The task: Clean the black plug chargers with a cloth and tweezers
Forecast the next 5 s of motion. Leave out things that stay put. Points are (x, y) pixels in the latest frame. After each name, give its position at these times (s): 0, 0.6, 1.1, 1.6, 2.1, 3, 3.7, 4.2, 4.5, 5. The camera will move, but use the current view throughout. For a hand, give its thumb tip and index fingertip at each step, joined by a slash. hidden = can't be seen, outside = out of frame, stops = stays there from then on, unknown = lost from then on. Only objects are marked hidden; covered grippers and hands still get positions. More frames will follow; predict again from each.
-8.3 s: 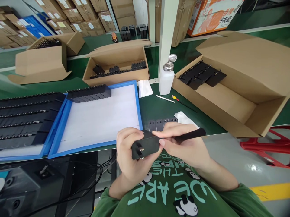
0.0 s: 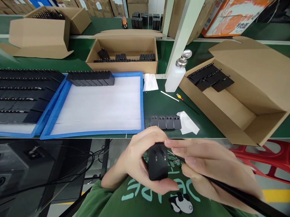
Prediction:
black plug charger: (158, 162) (157, 160) (156, 161) (156, 161) (156, 160) (156, 159) (156, 156) (156, 156) (153, 158) (158, 157)
black tweezers: (222, 185) (216, 183) (216, 183) (216, 186) (216, 186) (220, 184) (221, 183) (219, 180) (247, 144) (209, 175)
left hand: (184, 200)/(173, 147) (181, 194)/(172, 144) (180, 195)/(172, 144) (180, 194)/(171, 145) (180, 194)/(171, 144) (179, 188)/(170, 144) (177, 181)/(169, 144) (178, 185)/(170, 145) (180, 194)/(169, 148) (183, 197)/(173, 146)
right hand: (184, 161)/(177, 166) (181, 155)/(174, 162) (182, 152)/(174, 164) (181, 155)/(174, 167) (181, 155)/(175, 166) (173, 151)/(171, 162) (171, 153)/(171, 161) (174, 153)/(173, 162) (237, 150)/(234, 140) (191, 147)/(174, 141)

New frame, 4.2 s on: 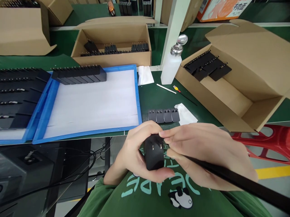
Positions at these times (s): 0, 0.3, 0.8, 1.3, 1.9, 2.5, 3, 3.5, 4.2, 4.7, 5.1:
black plug charger: (154, 152) (151, 155) (156, 153) (158, 142) (157, 134) (155, 135) (153, 135) stops
black tweezers: (222, 172) (253, 133) (209, 167) (208, 177) (232, 173) (219, 181) (219, 181) stops
left hand: (179, 179)/(168, 139) (181, 188)/(167, 142) (184, 191)/(171, 141) (180, 184)/(167, 131) (178, 144)/(165, 120) (170, 139)/(163, 121) (168, 137)/(161, 120) (167, 137)/(159, 120) stops
right hand: (173, 147)/(172, 157) (245, 141)/(242, 129) (190, 140)/(172, 135) (203, 159)/(181, 164) (198, 157)/(205, 161) (192, 159)/(192, 161) (185, 165)/(180, 165) (191, 161)/(189, 157) (187, 152)/(188, 158) (183, 154)/(182, 161) (183, 154)/(184, 160)

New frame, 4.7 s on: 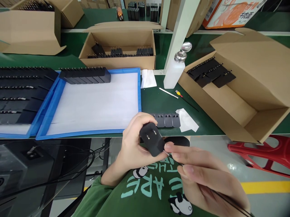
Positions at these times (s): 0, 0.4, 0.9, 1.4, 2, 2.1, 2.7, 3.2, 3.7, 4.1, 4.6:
black plug charger: (152, 139) (152, 140) (151, 139) (150, 136) (153, 126) (157, 124) (163, 117) (155, 112) (173, 112) (230, 90) hidden
black tweezers: (215, 192) (215, 192) (218, 192) (243, 128) (168, 98) stops
white cleaning cloth: (186, 121) (186, 121) (186, 121) (186, 121) (183, 118) (182, 118) (208, 108) (204, 109) (188, 114) stops
left hand: (166, 142)/(160, 126) (165, 142)/(159, 126) (166, 142)/(159, 126) (168, 140)/(156, 123) (169, 138)/(160, 114) (175, 143)/(163, 112) (147, 103)/(172, 110) (142, 102)/(165, 107) (166, 108)/(171, 107) (163, 122)/(159, 103) (165, 129)/(167, 112)
right hand: (181, 163)/(179, 171) (181, 163)/(181, 170) (183, 162)/(183, 173) (211, 119)/(206, 111) (184, 118)/(182, 114) (185, 120)/(182, 118) (216, 113)/(205, 102) (206, 114)/(196, 106) (178, 126)/(174, 110) (227, 84)/(229, 80) (213, 106)/(220, 90)

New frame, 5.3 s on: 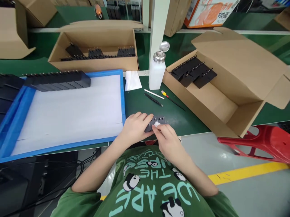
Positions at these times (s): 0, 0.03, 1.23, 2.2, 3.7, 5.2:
black tweezers: (154, 99) (154, 99) (154, 99) (154, 99) (185, 124) (181, 124)
white cleaning cloth: (158, 124) (159, 126) (167, 127) hidden (173, 118) (173, 118)
right hand: (163, 134)/(151, 127) (164, 134)/(152, 126) (170, 129)/(163, 122) unknown

